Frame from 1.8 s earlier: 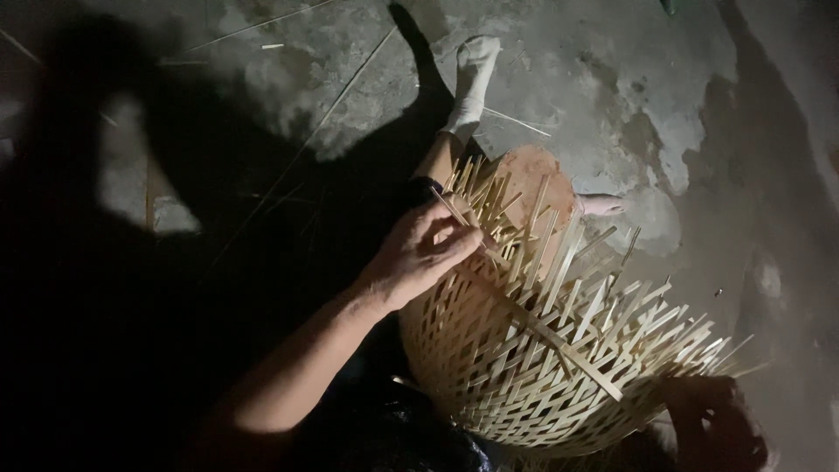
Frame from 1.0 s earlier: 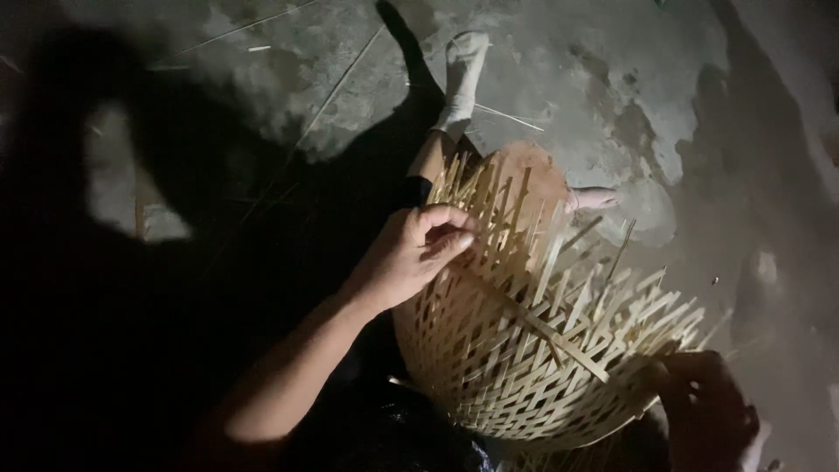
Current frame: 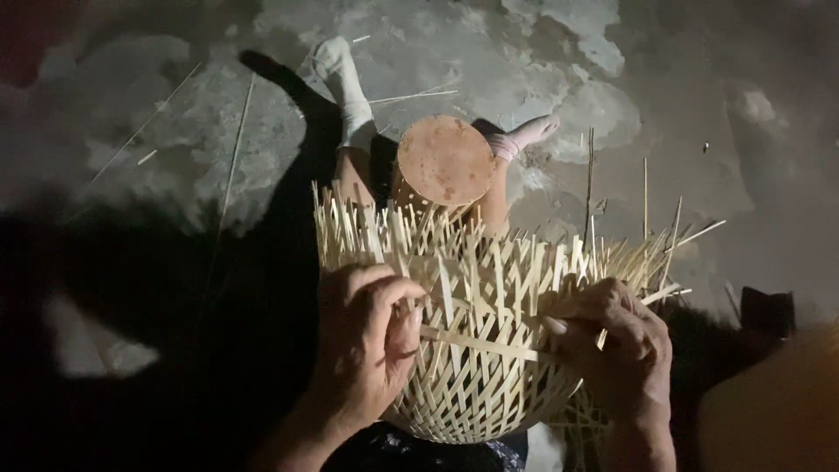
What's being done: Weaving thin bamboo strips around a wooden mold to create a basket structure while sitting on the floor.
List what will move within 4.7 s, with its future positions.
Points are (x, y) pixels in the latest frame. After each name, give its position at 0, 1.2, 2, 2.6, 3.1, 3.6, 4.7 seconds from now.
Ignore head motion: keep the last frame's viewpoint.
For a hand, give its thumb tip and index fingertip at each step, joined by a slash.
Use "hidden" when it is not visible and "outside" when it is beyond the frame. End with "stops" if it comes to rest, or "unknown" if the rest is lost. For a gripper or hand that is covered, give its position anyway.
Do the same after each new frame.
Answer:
woven bamboo basket: (475, 334) (460, 342) (463, 344) (456, 351) (456, 349) (455, 349) (455, 342)
left hand: (418, 312)/(417, 291) (398, 269)/(383, 254) (415, 271)/(399, 247) (423, 282)/(415, 242) (430, 288)/(422, 249) (439, 302)/(427, 299) (453, 301)/(452, 283)
right hand: (551, 325)/(563, 307) (566, 322)/(575, 316) (568, 322)/(578, 316) (561, 319)/(580, 319) (554, 320)/(568, 314) (548, 327)/(558, 320) (574, 317)/(560, 310)

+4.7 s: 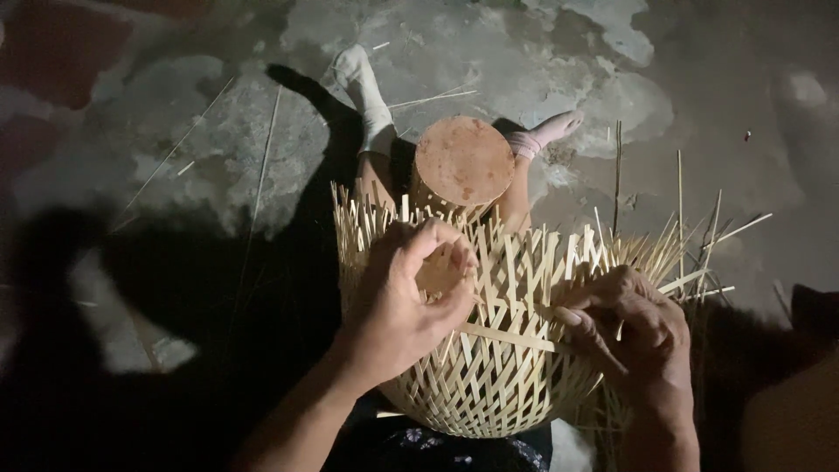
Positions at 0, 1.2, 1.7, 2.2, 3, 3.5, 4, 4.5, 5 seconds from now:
woven bamboo basket: (478, 328) (478, 322) (486, 325) (483, 323) (483, 328) (488, 336) (485, 325) (461, 322) (469, 324)
long thin bamboo strip: (675, 283) (678, 277) (685, 283) (682, 283) (684, 291) (702, 316) (691, 341) (666, 360) (690, 408)
left hand: (475, 288)/(472, 269) (472, 282)/(470, 244) (480, 289)/(475, 267) (483, 283)/(481, 268) (494, 282)/(500, 222) (488, 301)/(483, 270) (470, 308)/(506, 279) (510, 311)/(501, 300) (517, 317)/(510, 305)
right hand: (600, 302)/(585, 295) (567, 308)/(571, 299) (590, 302)/(580, 295) (572, 303)/(570, 295) (577, 302)/(559, 292) (553, 321)/(573, 314) (610, 327)/(622, 301) (522, 307)/(545, 286) (540, 299)/(536, 287)

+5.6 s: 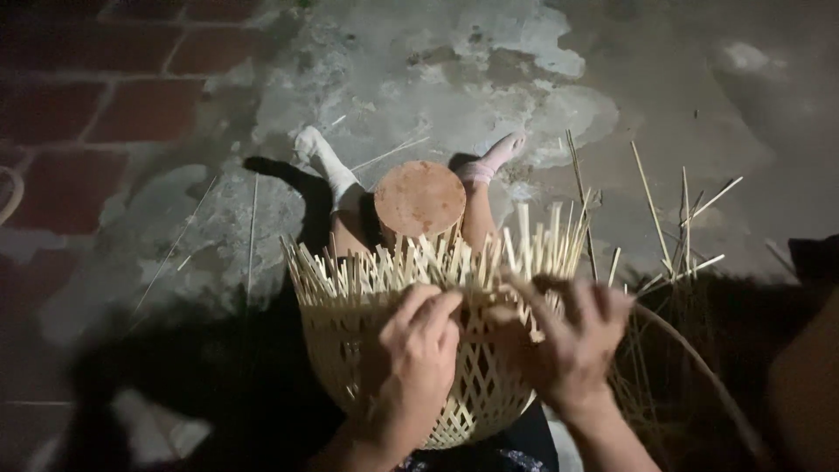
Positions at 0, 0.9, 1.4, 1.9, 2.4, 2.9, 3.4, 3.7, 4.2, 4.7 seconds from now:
long thin bamboo strip: (669, 330) (626, 352) (619, 360) hidden hidden hidden (612, 346) (614, 344) (614, 335) (610, 327)
left hand: (449, 306)/(455, 289) (459, 301)/(443, 309) (461, 298)/(443, 282) (388, 292)/(386, 271) (399, 298)/(386, 297) (410, 305)/(397, 307) (418, 311)/(403, 303) (420, 297)/(412, 291) (436, 318)/(418, 310) (434, 289)/(427, 294)
right hand: (501, 304)/(510, 279) (513, 314)/(511, 305) (513, 306)/(514, 299) (523, 306)/(524, 299) (517, 305)/(517, 299) (515, 307)/(514, 300) (511, 312)/(512, 305) (508, 312)/(509, 304) (505, 314)/(506, 306) (499, 313)/(500, 306)

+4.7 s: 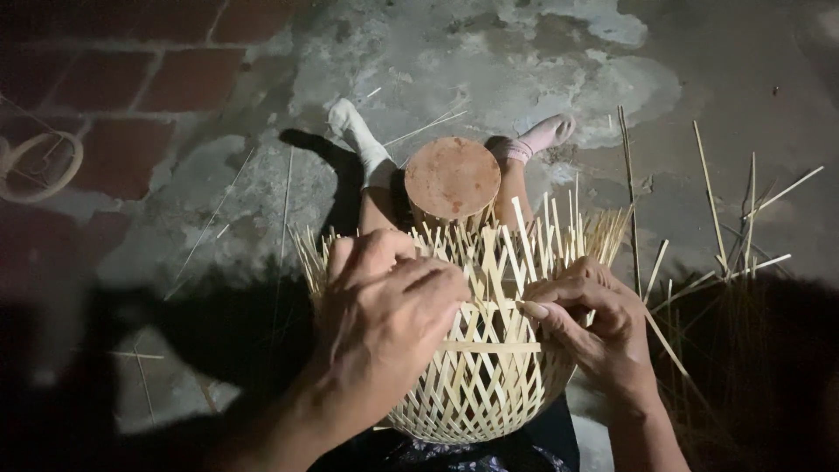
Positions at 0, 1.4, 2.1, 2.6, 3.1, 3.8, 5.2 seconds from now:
woven bamboo basket: (456, 330) (450, 327) (443, 337) (441, 336) (441, 335) (435, 324) (440, 309)
long thin bamboo strip: (662, 341) (702, 345) (695, 343) (680, 371) (725, 300) (644, 292) (582, 233)
left hand: (461, 284)/(453, 290) (505, 325)/(495, 307) (516, 322)/(500, 310) (518, 326)/(496, 312) (489, 318)/(489, 300) (236, 312)/(223, 288) (446, 283)/(426, 277)
right hand: (531, 312)/(533, 305) (569, 303)/(581, 269) (520, 298)/(519, 277) (552, 316)/(557, 308) (567, 295)/(573, 279) (546, 294)/(555, 292) (520, 277)/(515, 284)

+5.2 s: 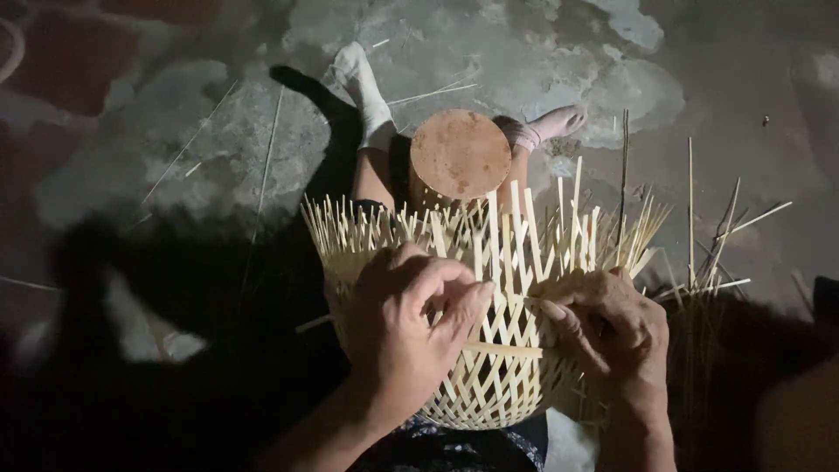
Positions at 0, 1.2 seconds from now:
long thin bamboo strip: (642, 262) (688, 250)
left hand: (484, 291)/(463, 281) (529, 320)/(512, 270)
right hand: (561, 296)/(554, 302) (598, 303)/(555, 305)

